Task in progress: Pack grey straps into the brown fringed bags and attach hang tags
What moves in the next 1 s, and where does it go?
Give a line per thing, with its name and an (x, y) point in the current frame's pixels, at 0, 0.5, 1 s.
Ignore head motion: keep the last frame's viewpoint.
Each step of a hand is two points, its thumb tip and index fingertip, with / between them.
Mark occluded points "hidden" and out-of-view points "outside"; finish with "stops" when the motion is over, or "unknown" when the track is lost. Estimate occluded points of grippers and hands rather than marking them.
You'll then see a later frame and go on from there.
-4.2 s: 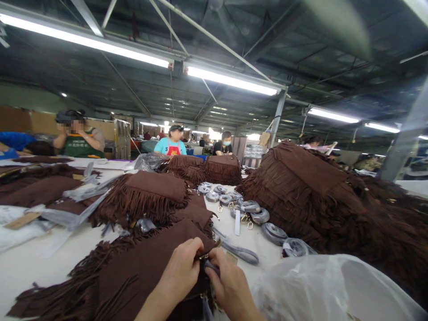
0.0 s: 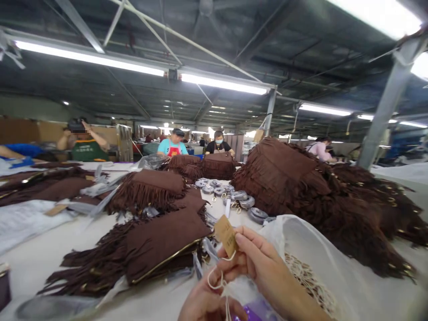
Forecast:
brown paper hang tag with string: (226, 235) (214, 272) hidden
right hand: (234, 235)/(230, 247) (221, 254)/(226, 274) unknown

